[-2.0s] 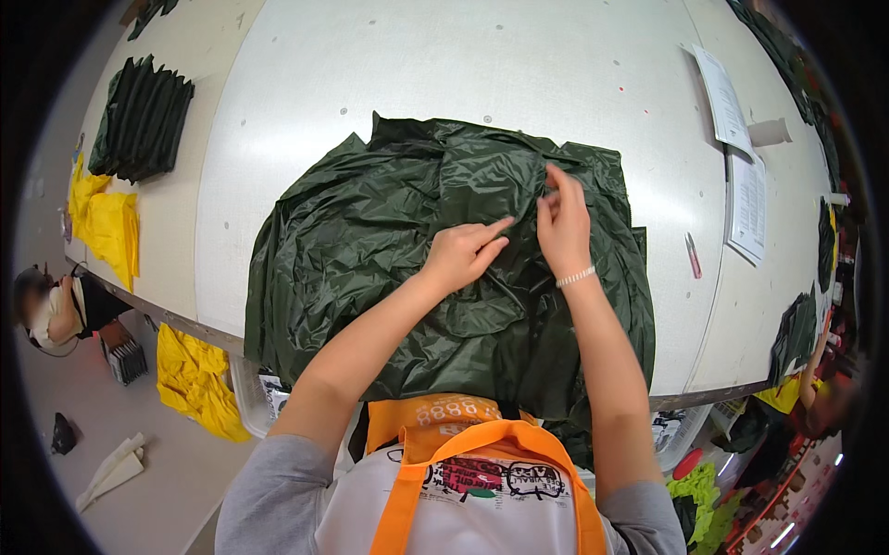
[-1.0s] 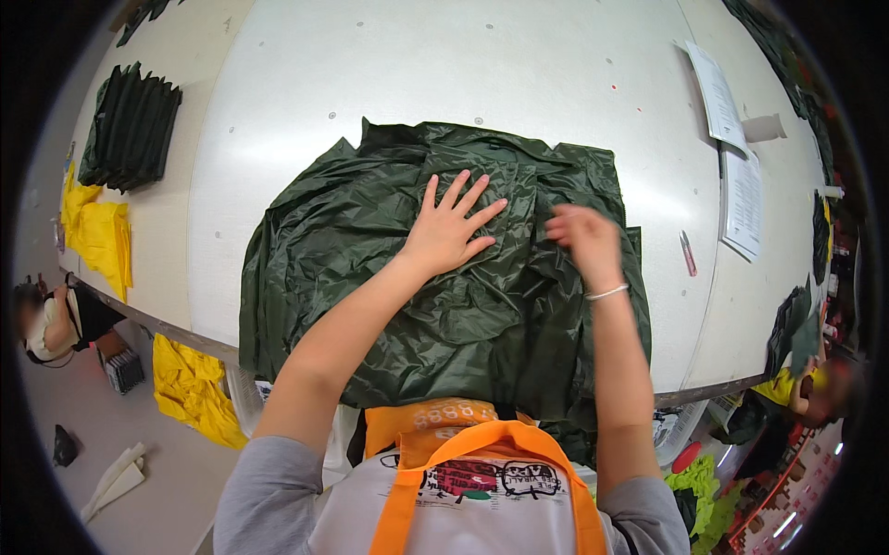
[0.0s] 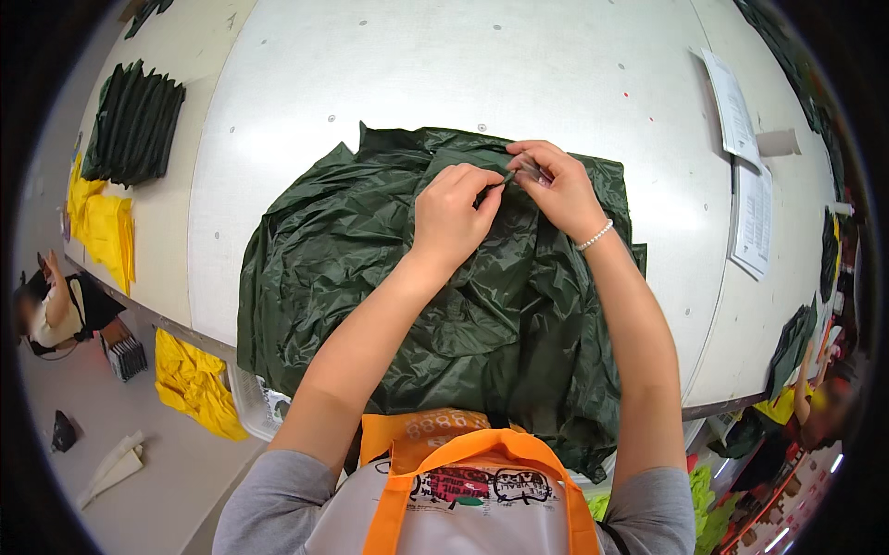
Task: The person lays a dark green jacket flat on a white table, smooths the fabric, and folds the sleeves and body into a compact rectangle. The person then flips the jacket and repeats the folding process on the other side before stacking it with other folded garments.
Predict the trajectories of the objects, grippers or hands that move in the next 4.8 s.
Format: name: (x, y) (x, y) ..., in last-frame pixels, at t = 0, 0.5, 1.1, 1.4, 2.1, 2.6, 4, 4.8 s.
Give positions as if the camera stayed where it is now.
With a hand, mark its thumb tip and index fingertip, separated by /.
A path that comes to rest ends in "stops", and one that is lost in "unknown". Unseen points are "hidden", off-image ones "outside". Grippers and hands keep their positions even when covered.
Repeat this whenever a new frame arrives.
dark green jacket: (442, 277) (434, 278) (419, 275) (415, 275) (420, 273) (420, 272) (425, 274) (429, 274)
pink thread snips: (533, 172) (501, 208) (527, 172) (527, 152) (515, 188) (521, 187) (506, 182) (518, 182)
left hand: (497, 186)/(494, 179) (484, 177)/(482, 170) (483, 192)/(479, 182) (466, 186)/(462, 177) (469, 196)/(470, 187) (465, 207)/(472, 197) (458, 180)/(453, 172) (464, 182)/(461, 175)
right hand: (513, 177)/(512, 160) (487, 199)/(491, 182) (507, 174)/(518, 171) (526, 153)/(535, 149) (504, 198)/(514, 185) (501, 197)/(508, 182) (481, 180)/(490, 178) (492, 180)/(499, 177)

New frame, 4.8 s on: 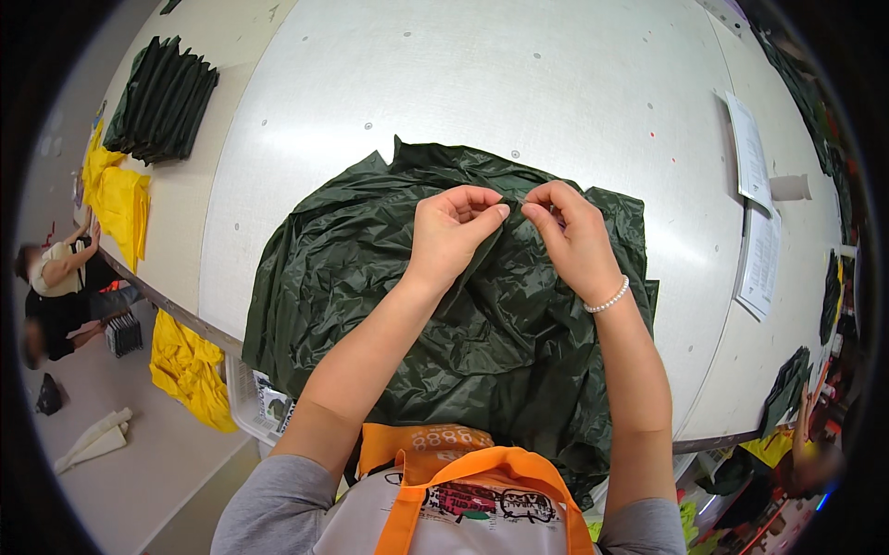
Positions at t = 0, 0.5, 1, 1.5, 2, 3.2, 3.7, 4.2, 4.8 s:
pink thread snips: (556, 214) (694, 298) (692, 318) stops
left hand: (503, 207)/(500, 200) (488, 303)/(516, 272) (506, 272)/(518, 240) (469, 323)/(482, 305) (480, 304)/(483, 288) (486, 247)/(491, 231) (495, 205)/(486, 196) (481, 184)/(470, 167) (461, 164)/(452, 161)
right hand: (530, 209)/(536, 206) (692, 292)/(695, 296) (491, 349)/(479, 315) (496, 290)/(515, 300) (494, 279)/(497, 282) (500, 237)/(506, 231) (510, 200)/(517, 197) (499, 224)/(507, 197) (507, 207)/(514, 201)

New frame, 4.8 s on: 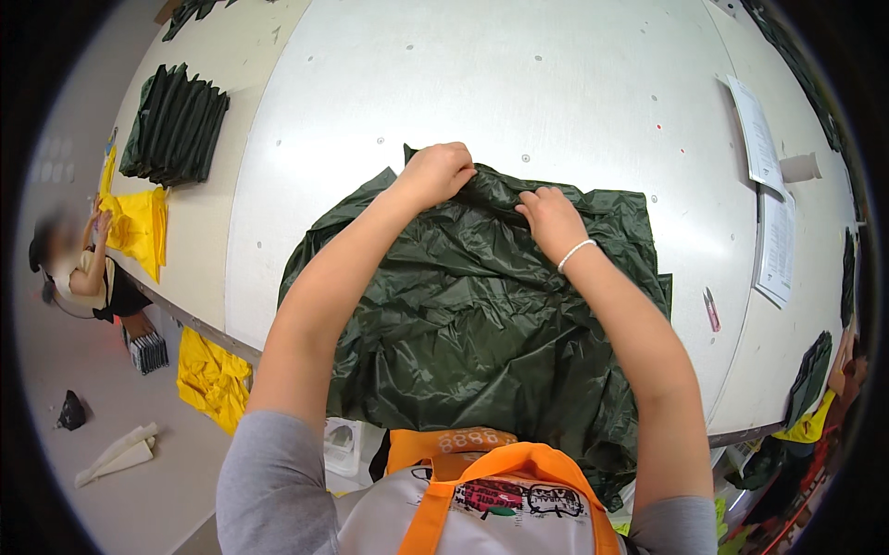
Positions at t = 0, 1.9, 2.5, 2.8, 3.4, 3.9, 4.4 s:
dark green jacket: (472, 302) (494, 305) (505, 300) (498, 301) (493, 300) (490, 305) (478, 303)
left hand: (472, 172)/(464, 169) (580, 233)/(584, 207) (610, 216)/(601, 210) (613, 210)/(603, 207) (582, 190)/(573, 191) (574, 184)/(568, 185) (485, 176)/(484, 153)
right hand: (520, 210)/(527, 205) (618, 225)/(623, 207) (617, 213)/(621, 208) (615, 215)/(623, 203) (631, 212)/(634, 209) (628, 209)/(627, 204) (520, 192)/(516, 172)

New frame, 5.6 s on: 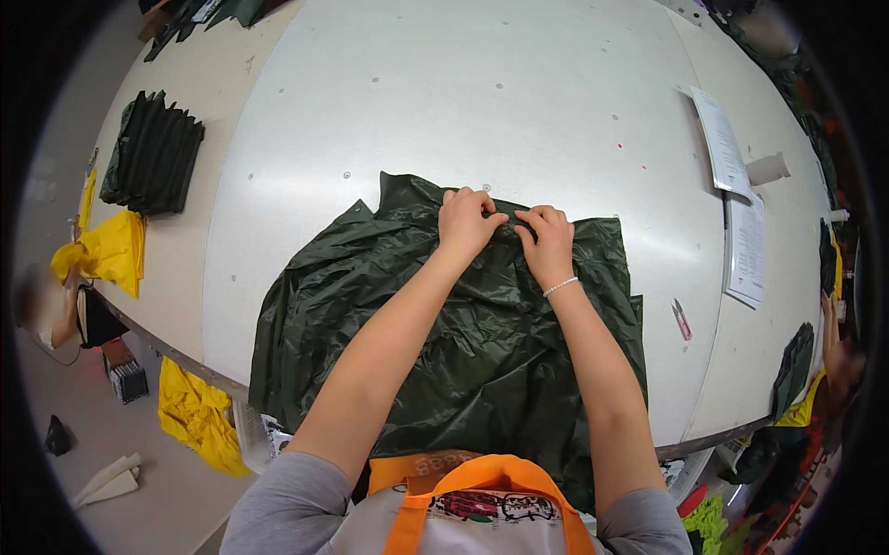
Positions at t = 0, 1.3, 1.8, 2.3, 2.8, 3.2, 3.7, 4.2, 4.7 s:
dark green jacket: (450, 330) (458, 325) (502, 369) (498, 410) (472, 417) (475, 420) (467, 418) stops
pink thread snips: (681, 321) (672, 326) (671, 318) (644, 367) (563, 470) (559, 477) (479, 530) (464, 527) (472, 525)
left hand: (502, 220)/(488, 214) (377, 243)/(360, 242) (411, 340)/(377, 352) (434, 410)/(406, 417) (461, 446)/(465, 424) (453, 435)/(455, 418) (434, 411)/(443, 409) (442, 419)/(450, 416) (442, 417)/(450, 419)
right hand: (520, 228)/(521, 216) (665, 336)/(673, 324) (661, 309)/(658, 298) (522, 437)/(529, 406) (540, 382)/(553, 381) (539, 378)/(557, 368) (481, 446)/(509, 424) (477, 438)/(489, 434) (487, 436)/(498, 429)

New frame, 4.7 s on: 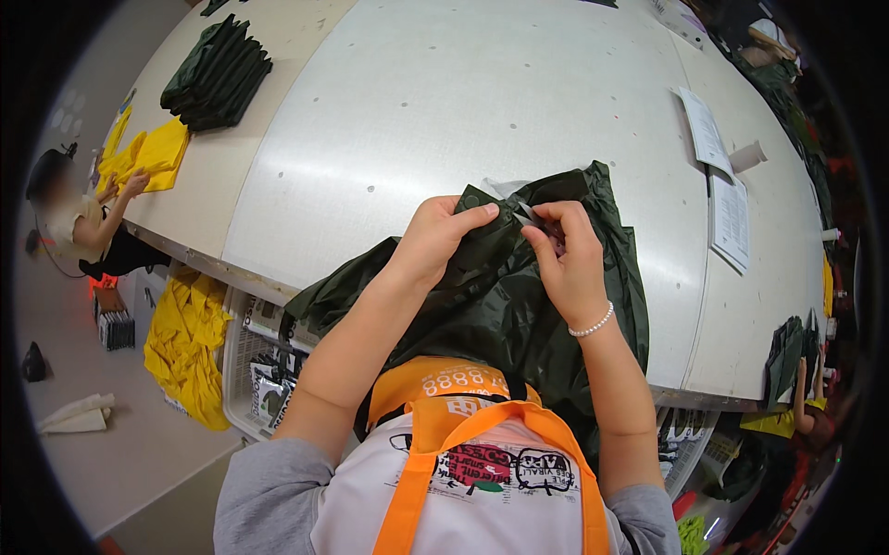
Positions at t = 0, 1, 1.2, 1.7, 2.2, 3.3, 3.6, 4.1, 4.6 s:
dark green jacket: (486, 302) (488, 302) (493, 301) (513, 264) (529, 255) (555, 246) stops
pink thread snips: (539, 226) (547, 218) (546, 208) (643, 236) (629, 203) (649, 183) (666, 192) (644, 192) (643, 187)
left hand: (493, 208)/(497, 219) (494, 212)/(501, 218) (495, 212)/(500, 215) (431, 127)/(408, 102) (603, 184)/(590, 146) (624, 169)/(616, 174) stops
right hand: (529, 230)/(539, 216) (521, 215)/(534, 202) (528, 197)/(539, 196) (638, 229)/(637, 230) (610, 198)/(612, 195) (633, 174)/(638, 175) (652, 174)/(653, 178) (636, 188)/(641, 186) (636, 183)/(642, 184)

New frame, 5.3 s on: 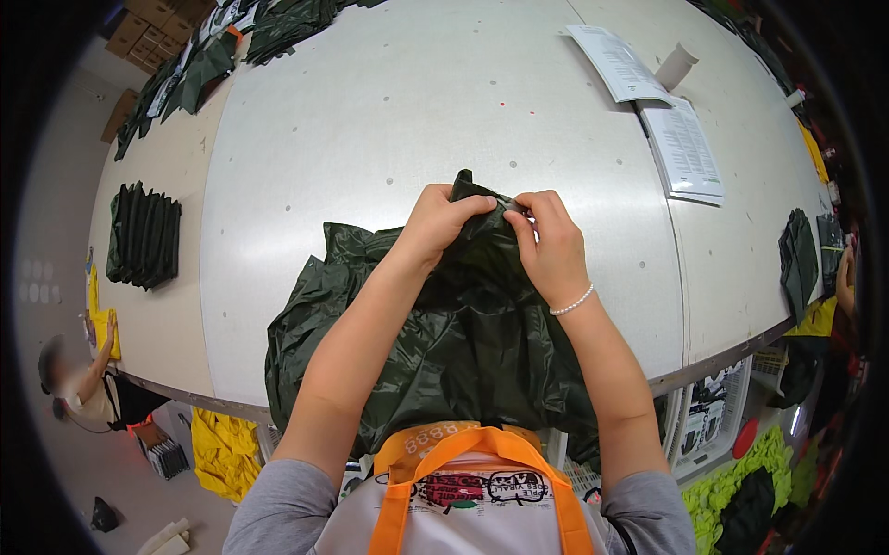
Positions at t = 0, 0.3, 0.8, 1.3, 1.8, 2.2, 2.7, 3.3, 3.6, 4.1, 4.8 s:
pink thread snips: (521, 211) (521, 213) (543, 213) (548, 198) (548, 240) (550, 235) (562, 236) (569, 229) (554, 223) (531, 214) (543, 195)
left hand: (490, 200)/(488, 210) (492, 202)/(490, 211) (494, 204)/(489, 214) (498, 207)/(494, 218) (504, 224)/(500, 218) (503, 224)/(499, 218) (502, 227)/(502, 217) (496, 235)/(495, 231) (490, 237)/(495, 233) (495, 212)/(495, 214) (491, 207)/(487, 214)
right hand: (512, 213)/(520, 207) (511, 213)/(520, 207) (519, 208)/(522, 205) (532, 188)/(524, 198) (543, 240)/(547, 238) (524, 230)/(534, 225) (534, 234)/(540, 233) (537, 232)/(543, 234) (525, 231)/(532, 234) (512, 219)/(518, 209) (521, 198)/(525, 201)

